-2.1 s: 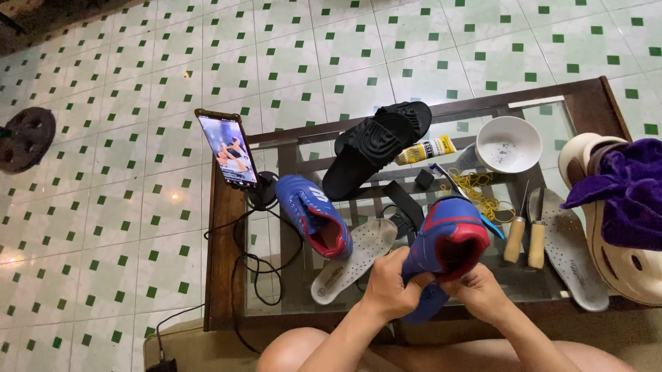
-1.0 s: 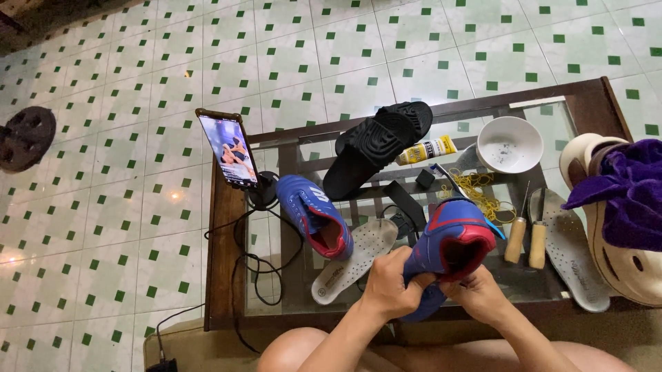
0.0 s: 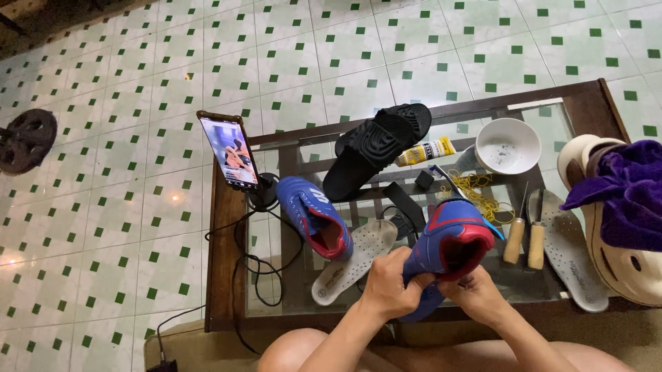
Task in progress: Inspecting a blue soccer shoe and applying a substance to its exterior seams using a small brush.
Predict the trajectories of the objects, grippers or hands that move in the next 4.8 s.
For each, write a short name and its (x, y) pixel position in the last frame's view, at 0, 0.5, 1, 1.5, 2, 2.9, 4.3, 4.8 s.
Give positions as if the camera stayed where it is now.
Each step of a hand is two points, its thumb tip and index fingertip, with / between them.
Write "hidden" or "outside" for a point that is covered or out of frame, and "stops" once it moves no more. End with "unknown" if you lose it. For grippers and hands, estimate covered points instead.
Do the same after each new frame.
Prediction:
blue soccer shoe with red lining: (447, 251) (447, 252) (447, 251) (447, 251) (459, 245) (573, 266) (476, 224) (478, 222)
left hand: (430, 272)/(413, 269) (431, 273)/(414, 268) (428, 275)/(416, 265) (429, 273)/(413, 268) (434, 272)/(421, 266) (568, 283)/(559, 264) (439, 284)/(430, 291) (441, 285)/(434, 287)
right hand: (442, 279)/(443, 283) (441, 281)/(437, 276) (440, 280)/(438, 275) (440, 280)/(437, 275) (454, 285)/(456, 287) (548, 305)/(539, 313) (459, 281)/(455, 291) (456, 281)/(455, 298)

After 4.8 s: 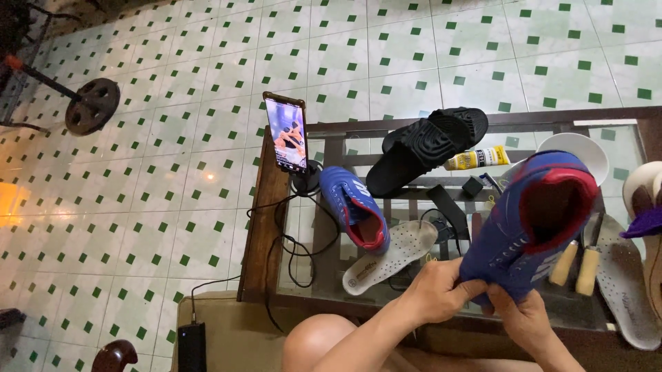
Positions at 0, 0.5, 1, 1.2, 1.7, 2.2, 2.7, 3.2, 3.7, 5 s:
blue soccer shoe with red lining: (531, 227) (491, 241) (477, 244) (479, 243) (479, 241) (480, 241) (483, 240) (472, 240) (452, 249) (464, 291)
left hand: (485, 283)/(475, 285) (477, 280)/(462, 270) (466, 271)/(456, 271) (473, 273)/(455, 269) (470, 273)/(455, 261) (469, 271)/(460, 259) (472, 273)/(459, 260) (468, 265)/(461, 255) (454, 254)/(451, 239) (463, 263)/(461, 250)
right hand: (494, 286)/(491, 304) (483, 304)/(492, 321) (469, 302)/(471, 323) (469, 302)/(472, 320) (467, 302)/(474, 321) (466, 303)/(479, 319) (465, 304)/(475, 316) (476, 298)/(473, 319) (480, 296)/(493, 316) (483, 289)/(477, 291)

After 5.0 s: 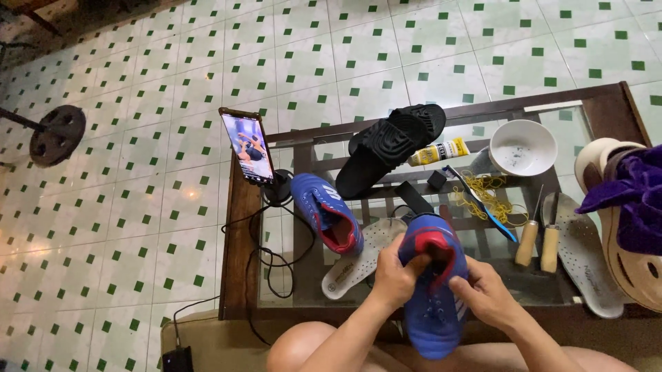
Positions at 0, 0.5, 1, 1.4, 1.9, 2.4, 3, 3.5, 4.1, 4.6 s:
blue soccer shoe with red lining: (433, 282) (421, 269) (464, 227) (460, 267) (476, 270) (481, 290) (468, 277) (461, 264) (465, 272) (467, 286)
left hand: (428, 256)/(426, 243) (395, 237)/(388, 220) (427, 261)/(400, 209) (449, 274)/(443, 253) (460, 276)/(460, 258) (479, 289)/(480, 268) (477, 271)/(469, 260) (456, 273)/(449, 253) (407, 253)/(406, 237) (457, 273)/(459, 259)
right hand: (451, 278)/(448, 281) (435, 293)/(430, 275) (531, 227)/(526, 217) (500, 250)/(495, 239) (520, 272)/(511, 254) (497, 284)/(485, 273) (474, 268)/(468, 262) (474, 265)/(469, 253) (493, 307)/(475, 266) (468, 275)/(463, 270)

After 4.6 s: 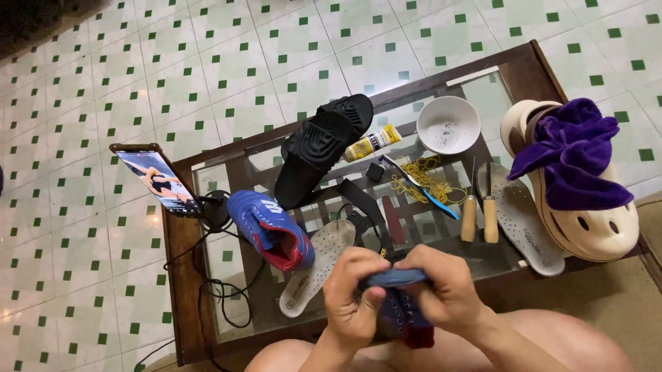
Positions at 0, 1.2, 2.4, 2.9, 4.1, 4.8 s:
blue soccer shoe with red lining: (399, 295) (401, 303) (390, 274) (392, 269) (367, 293) (378, 302)
left hand: (377, 292)/(386, 268) (401, 305)/(396, 290) (366, 287)/(377, 276) (377, 303)/(348, 264) (375, 292)/(362, 250) (373, 300)/(372, 268)
right hand: (404, 277)/(399, 272) (412, 311)/(398, 281) (401, 297)/(400, 276) (441, 282)/(426, 262) (398, 314)/(374, 270) (408, 267)/(387, 270)

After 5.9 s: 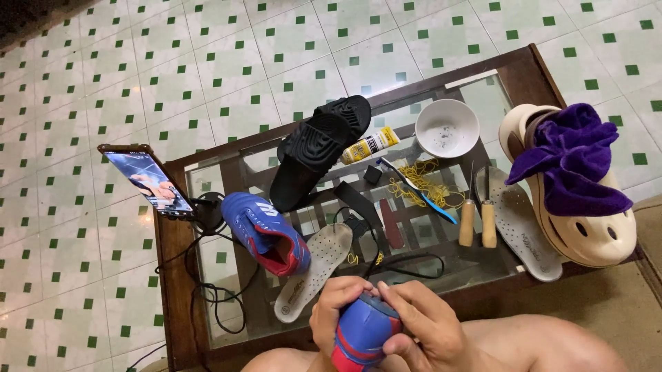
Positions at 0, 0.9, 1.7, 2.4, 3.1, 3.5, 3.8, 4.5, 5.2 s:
blue soccer shoe with red lining: (367, 329) (363, 331) (337, 290) (405, 302) (348, 254) (352, 257) (347, 251) (356, 254) (361, 257)
blue and white toothbrush: (417, 191) (417, 191) (417, 191) (417, 191) (409, 203) (437, 192) (457, 171) (464, 154) (462, 166)
left hand: (362, 311)/(364, 291) (357, 308)/(362, 295) (318, 281)/(302, 255) (398, 308)/(409, 274) (348, 267)/(352, 240) (345, 270)/(365, 249) (342, 258)/(353, 239) (352, 278)/(361, 239) (352, 285)/(371, 240)
right hand: (392, 346)/(383, 286) (375, 366)/(387, 301) (367, 338)/(377, 258) (426, 241)/(416, 231) (443, 208)/(442, 208) (452, 219)/(455, 210) (473, 200)/(472, 176) (489, 167)/(484, 166) (484, 190)/(477, 192)

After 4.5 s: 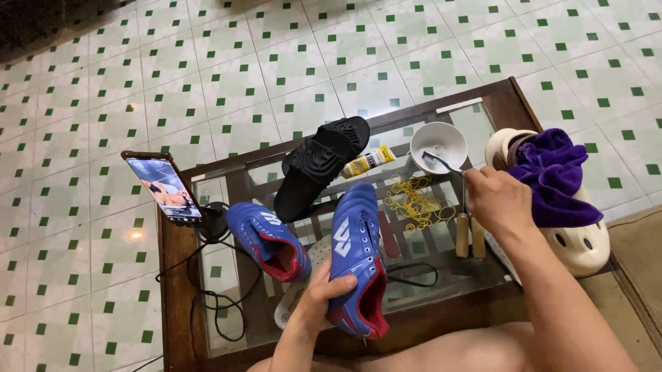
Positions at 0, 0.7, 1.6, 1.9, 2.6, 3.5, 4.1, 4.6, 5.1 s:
blue soccer shoe with red lining: (357, 258) (361, 261) (356, 260) (362, 263) (402, 276) (379, 271) (372, 266) (369, 264) (367, 262)
blue and white toothbrush: (454, 170) (453, 182) (397, 259) (401, 265) (437, 254) (422, 258) (405, 260) (421, 204) (408, 250)
left hand: (354, 279)/(360, 246) (354, 285)/(369, 247) (351, 285)/(362, 245) (358, 293)/(370, 253) (403, 312)/(405, 266) (373, 307)/(388, 259) (380, 299)/(375, 240) (378, 298)/(357, 235) (363, 298)/(372, 254)
right hand: (476, 183)/(472, 183) (472, 205)/(466, 207) (416, 265)/(413, 262) (420, 271)/(414, 265) (456, 262)/(459, 267) (445, 261)/(433, 259) (428, 265)/(420, 258) (440, 222)/(433, 211) (428, 255)/(415, 253)

